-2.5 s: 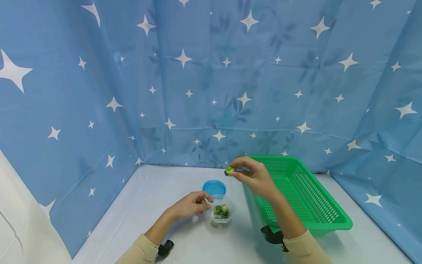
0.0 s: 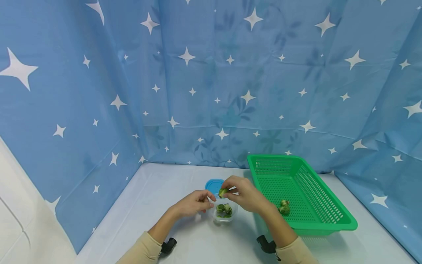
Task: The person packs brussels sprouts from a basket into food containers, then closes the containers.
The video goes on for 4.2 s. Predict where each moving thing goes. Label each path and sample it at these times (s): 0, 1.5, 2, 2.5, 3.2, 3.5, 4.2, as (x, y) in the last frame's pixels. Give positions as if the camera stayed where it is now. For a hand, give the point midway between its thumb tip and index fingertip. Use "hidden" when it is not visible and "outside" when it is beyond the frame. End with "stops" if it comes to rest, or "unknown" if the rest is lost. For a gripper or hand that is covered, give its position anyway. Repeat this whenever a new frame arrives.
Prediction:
green brussels sprout: (223, 193) (223, 204) (222, 208) stops
right hand: (225, 195) (225, 206) (224, 209) (224, 211) (224, 212) (224, 212) (224, 208)

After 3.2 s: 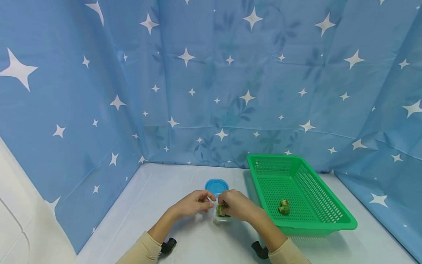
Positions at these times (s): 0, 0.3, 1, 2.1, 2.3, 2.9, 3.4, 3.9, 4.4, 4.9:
right hand: (224, 212) (224, 212) (224, 208) (223, 203) (225, 201) (230, 194) (234, 187) (241, 181) (251, 175) (258, 171)

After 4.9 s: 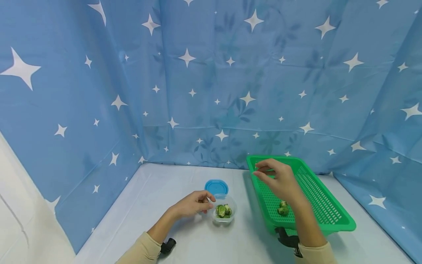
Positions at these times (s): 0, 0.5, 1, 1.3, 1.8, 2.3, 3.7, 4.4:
right hand: (258, 172) (260, 168) (264, 165) (269, 162) (273, 164) (275, 165) (277, 180) (281, 193)

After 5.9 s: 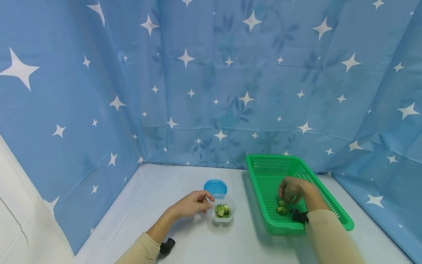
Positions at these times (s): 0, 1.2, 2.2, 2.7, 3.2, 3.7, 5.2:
green brussels sprout: (282, 203) (279, 201) (275, 193) (269, 183) (267, 178) (268, 169) (258, 145)
right hand: (287, 201) (284, 199) (280, 193) (274, 184) (272, 177) (274, 169) (266, 147)

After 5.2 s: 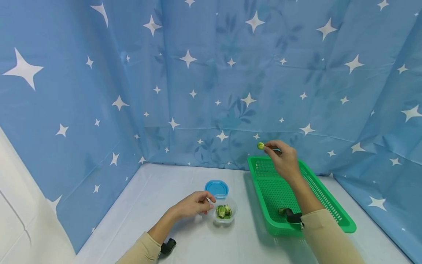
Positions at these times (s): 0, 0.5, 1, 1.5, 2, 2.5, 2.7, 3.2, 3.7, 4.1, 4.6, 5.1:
green brussels sprout: (260, 146) (251, 144) (244, 147) (244, 155) (243, 161) (236, 167) (234, 168) (231, 174) (227, 182) (225, 190) (226, 205) (225, 207)
right hand: (268, 148) (260, 147) (253, 151) (252, 159) (252, 165) (245, 170) (241, 171) (238, 176) (234, 183) (231, 192) (232, 205) (230, 207)

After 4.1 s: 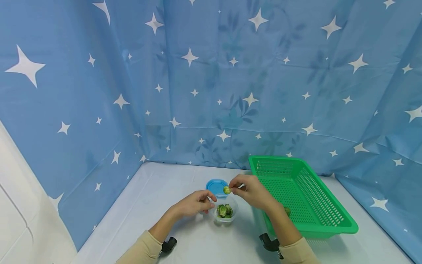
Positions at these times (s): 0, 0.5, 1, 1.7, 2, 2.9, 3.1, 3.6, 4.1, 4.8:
green brussels sprout: (227, 190) (227, 204) (227, 207) (223, 208) (221, 209) (217, 210) stops
right hand: (233, 192) (233, 205) (231, 207) (227, 208) (226, 208) (225, 208) (225, 208) (225, 208) (225, 205) (227, 200)

